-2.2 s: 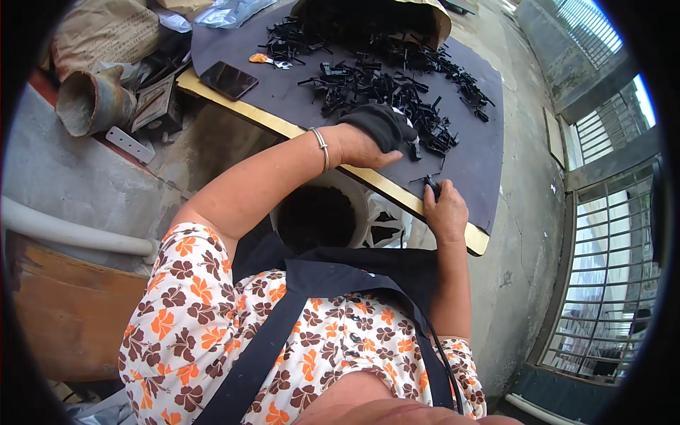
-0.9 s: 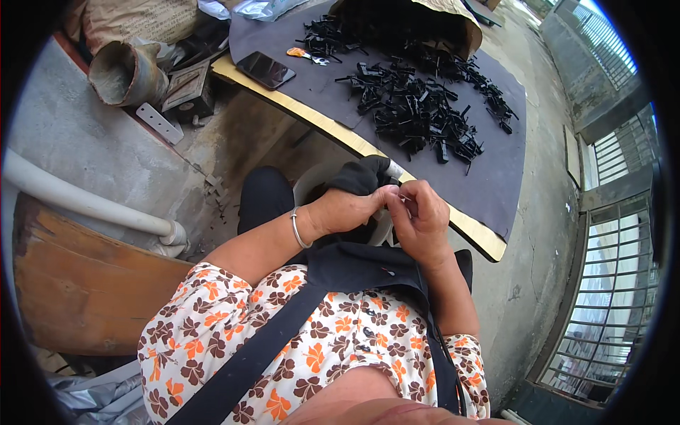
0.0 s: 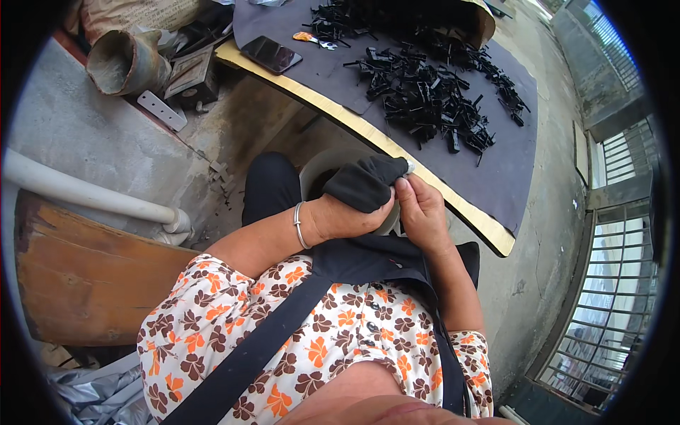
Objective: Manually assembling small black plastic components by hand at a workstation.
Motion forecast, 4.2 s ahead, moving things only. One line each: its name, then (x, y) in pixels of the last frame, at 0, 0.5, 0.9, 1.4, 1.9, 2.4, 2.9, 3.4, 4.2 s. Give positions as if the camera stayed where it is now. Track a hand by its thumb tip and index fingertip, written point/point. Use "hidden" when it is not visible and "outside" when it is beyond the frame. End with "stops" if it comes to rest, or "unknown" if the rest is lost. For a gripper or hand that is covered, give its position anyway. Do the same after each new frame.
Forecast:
small black plastic component: hidden hidden hidden hidden (456, 143) (447, 145) (433, 150) (424, 163) (412, 164)
left hand: (394, 186)/(405, 167) (392, 168)/(405, 149) (390, 185)/(402, 175) (392, 184)/(398, 179) (376, 187)/(379, 171) (393, 152)/(401, 142) (423, 141)/(432, 129) (417, 165)/(427, 153) (405, 171)/(409, 157)
right hand: (399, 180)/(391, 188) (408, 189)/(408, 179) (397, 188)/(402, 192) (395, 183)/(402, 195) (441, 141)/(445, 144) (443, 151)/(445, 148) (439, 161)/(439, 159) (421, 171)/(425, 178) (417, 166)/(405, 175)

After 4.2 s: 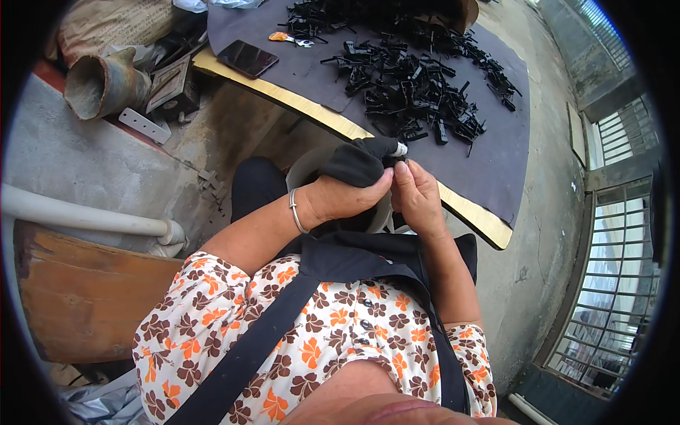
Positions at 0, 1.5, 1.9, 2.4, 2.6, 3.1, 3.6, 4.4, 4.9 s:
small black plastic component: hidden (423, 142) (385, 151) (372, 165) (366, 171) (350, 187) (362, 178) (377, 182) (370, 178)
left hand: (388, 169)/(392, 154) (368, 168)/(370, 154) (377, 147)/(389, 143) (342, 174)/(333, 162) (335, 184)/(328, 169) (344, 199)/(346, 181) (356, 195)/(358, 184) (376, 194)/(384, 186) (368, 189)/(376, 176)
right hand: (401, 163)/(389, 173) (426, 148)/(431, 142) (387, 177)/(393, 166) (338, 138)/(358, 140) (344, 153)/(358, 161) (353, 184)/(356, 202) (362, 178)/(361, 196) (379, 186)/(392, 185) (375, 183)/(379, 195)

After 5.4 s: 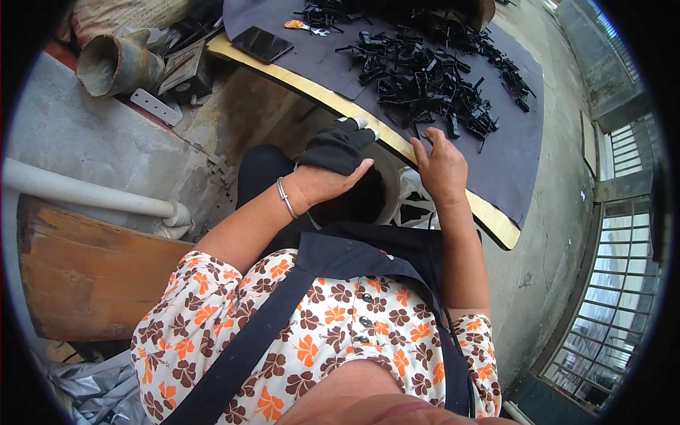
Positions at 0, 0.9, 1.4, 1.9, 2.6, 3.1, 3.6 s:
small black plastic component: (423, 117) (423, 117) (423, 117) (423, 117) (423, 117) (392, 151) (404, 158)
left hand: (370, 162)/(371, 139) (394, 164)/(399, 152) (392, 160)/(392, 143) (392, 166)/(405, 158) (374, 168)/(377, 152) (383, 141)/(397, 145) (396, 167)/(407, 153)
right hand: (414, 140)/(423, 140) (406, 155)/(408, 166) (397, 161)/(391, 167) (398, 169)/(404, 165) (406, 143)/(416, 148) (396, 177)/(404, 174) (403, 157)/(407, 169)

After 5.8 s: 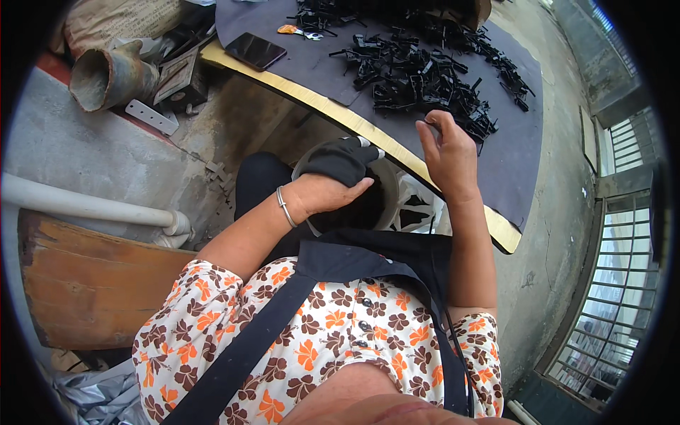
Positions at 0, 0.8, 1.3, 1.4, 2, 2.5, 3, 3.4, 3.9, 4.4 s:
small black plastic component: hidden (398, 152) (396, 167) (395, 165) (394, 161) (393, 169) (388, 168) hidden hidden hidden
small black plastic component: hidden hidden hidden hidden hidden hidden hidden (450, 127) (398, 174) (401, 167)
left hand: (372, 175)/(375, 158) (394, 165)/(392, 149) (394, 177)/(403, 166) (389, 174)/(397, 163) (388, 166)/(387, 153) (390, 179)/(402, 164) (386, 182)/(386, 173) (380, 172)/(386, 148) (396, 160)/(403, 140) (395, 177)/(408, 161)
right hand: (416, 126)/(424, 123) (407, 187)/(406, 181) (399, 172)/(407, 179) (398, 171)/(405, 179) (398, 170)/(394, 177) (398, 174)/(401, 175) (388, 173)/(390, 184) (447, 128)/(449, 127) (397, 185)/(402, 196) (403, 171)/(404, 180)

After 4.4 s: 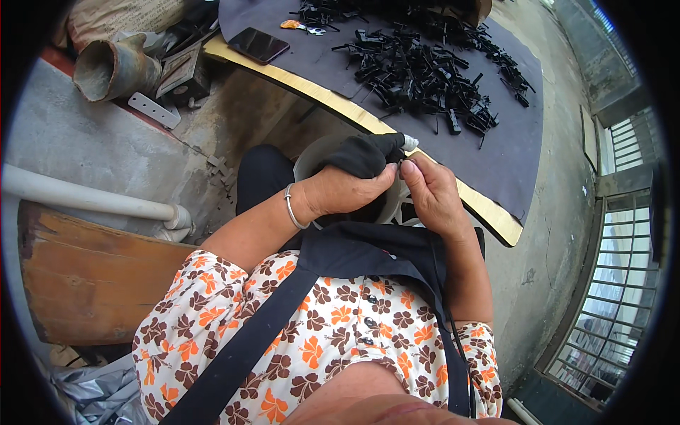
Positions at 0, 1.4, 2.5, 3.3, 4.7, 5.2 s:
small black plastic component: hidden hidden (403, 141) (399, 155) (388, 154) hidden
left hand: (395, 167)/(408, 151) (389, 166)/(399, 151) (383, 134)/(396, 139) (392, 163)/(403, 145) (382, 164)/(394, 155) (373, 166)/(382, 150)
right hand: (403, 161)/(405, 171) (397, 165)/(401, 177) (408, 164)/(413, 163) (399, 159)/(398, 171) (397, 163)/(398, 176) (387, 143)/(391, 152)

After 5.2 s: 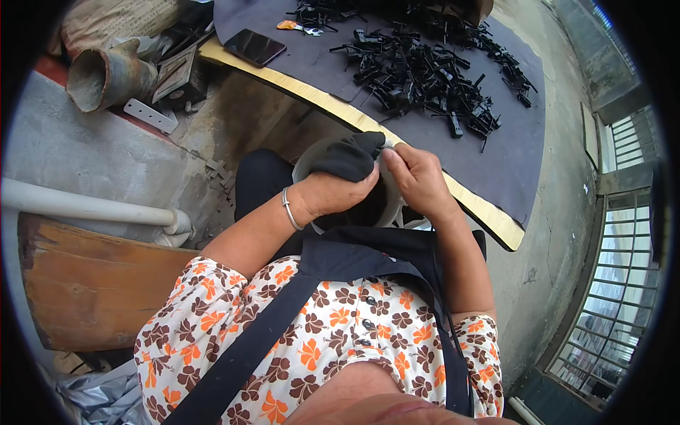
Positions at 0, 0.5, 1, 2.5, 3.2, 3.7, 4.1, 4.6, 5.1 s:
small black plastic component: hidden (430, 124) (406, 157) (398, 159) (402, 167) (388, 163) hidden hidden hidden
small black plastic component: hidden hidden (416, 143) (416, 143) (416, 143) (416, 143) (416, 143) (396, 162) (415, 159)
left hand: (375, 172)/(384, 155) (385, 161)/(393, 141) (407, 169)/(414, 153) (395, 172)/(401, 158) (395, 172)/(407, 156) (385, 180)/(392, 172) (378, 173)/(383, 158) (389, 147)/(400, 156) (404, 163)/(413, 154)
right hand: (389, 148)/(393, 157) (430, 136)/(434, 118) (408, 157)/(416, 157) (400, 161)/(394, 176) (405, 174)/(409, 171) (388, 171)/(391, 185) (410, 156)/(413, 157) (417, 170)/(413, 150) (411, 157)/(421, 158)

